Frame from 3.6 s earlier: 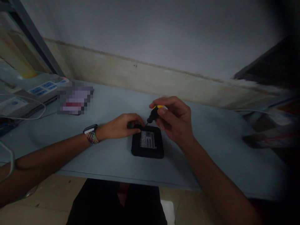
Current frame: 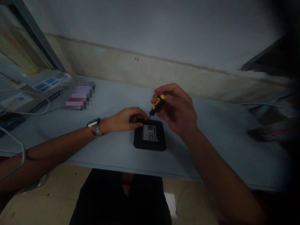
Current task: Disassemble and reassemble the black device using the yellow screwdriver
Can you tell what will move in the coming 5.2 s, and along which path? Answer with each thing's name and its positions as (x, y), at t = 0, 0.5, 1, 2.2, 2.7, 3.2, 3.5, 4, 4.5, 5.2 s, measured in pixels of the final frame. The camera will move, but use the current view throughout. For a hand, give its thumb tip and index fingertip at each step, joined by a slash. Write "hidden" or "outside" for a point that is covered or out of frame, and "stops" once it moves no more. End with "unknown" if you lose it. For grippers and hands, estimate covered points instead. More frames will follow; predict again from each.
right hand: (164, 92)/(157, 92) (154, 98)/(161, 96) (160, 92)/(163, 96) (157, 96)/(154, 97) (154, 99)/(157, 95) (155, 98)/(159, 99) (157, 96)/(160, 95) (153, 101)/(160, 100) (156, 99)/(156, 97) (153, 99)/(163, 99)

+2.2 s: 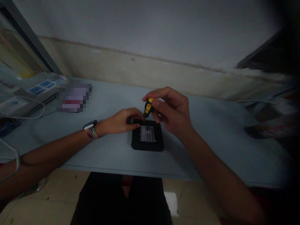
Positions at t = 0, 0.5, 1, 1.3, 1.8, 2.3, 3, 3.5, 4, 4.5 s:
yellow and black screwdriver: (149, 109) (150, 108) (150, 109) (152, 108) (150, 110) (150, 108) (151, 108) (151, 107) (163, 103) (137, 106)
left hand: (140, 126)/(144, 120) (139, 125)/(143, 120) (140, 126)/(143, 121) (140, 126)/(143, 121) (140, 126)/(143, 121) (140, 126)/(143, 121) (139, 125)/(143, 121) (140, 125)/(143, 121) (137, 119)/(141, 113) (120, 101)/(123, 100)
right hand: (152, 98)/(149, 98) (149, 100)/(152, 96) (150, 99)/(155, 100) (153, 97)/(156, 96) (148, 102)/(156, 100) (151, 100)/(151, 98) (149, 100)/(159, 99) (151, 100)/(155, 97) (169, 89)/(176, 89) (143, 101)/(147, 98)

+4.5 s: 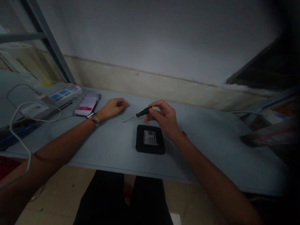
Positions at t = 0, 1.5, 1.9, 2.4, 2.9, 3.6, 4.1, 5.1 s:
yellow and black screwdriver: (142, 113) (150, 107) stops
left hand: (126, 108)/(128, 107) (128, 111)/(131, 114) (130, 113)/(131, 114) stops
right hand: (148, 109)/(150, 107) (158, 103)/(160, 103) stops

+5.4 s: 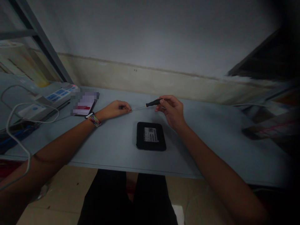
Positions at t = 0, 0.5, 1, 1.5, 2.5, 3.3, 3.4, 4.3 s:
yellow and black screwdriver: (151, 104) (151, 104) (150, 103) (163, 101) (180, 119) (177, 122) (177, 122) (178, 125)
left hand: (130, 111)/(131, 112) (130, 111)/(131, 112) (130, 111)/(130, 111) (129, 107)/(131, 108) (148, 151)/(161, 145) stops
right hand: (159, 100)/(161, 99) (159, 101)/(161, 99) (158, 103)/(161, 99) (173, 95)/(173, 91) (188, 113)/(182, 108) (181, 120)/(178, 111) (180, 121)/(178, 112) (182, 123)/(177, 115)

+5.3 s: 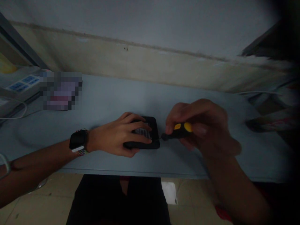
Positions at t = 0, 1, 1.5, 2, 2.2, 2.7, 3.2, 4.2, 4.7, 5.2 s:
right hand: (192, 129)/(179, 117) (189, 128)/(177, 120) (189, 127)/(177, 117) (187, 126)/(177, 114) (185, 128)/(175, 124) (187, 126)/(176, 124) (193, 128)/(178, 122) (192, 126)/(176, 121) (190, 139)/(181, 125) (183, 135)/(184, 126)

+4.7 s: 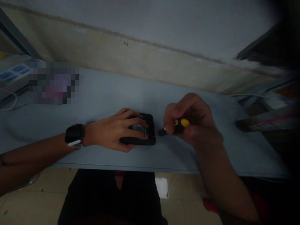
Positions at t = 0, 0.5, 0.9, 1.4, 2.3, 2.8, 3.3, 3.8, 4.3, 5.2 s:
right hand: (186, 134)/(178, 120) (179, 131)/(181, 122) (183, 128)/(175, 126) (185, 131)/(180, 124) (170, 131)/(180, 116) (178, 130)/(180, 121) (187, 123)/(174, 120) (177, 134)/(180, 114) (179, 138)/(181, 124) (171, 141)/(183, 122)

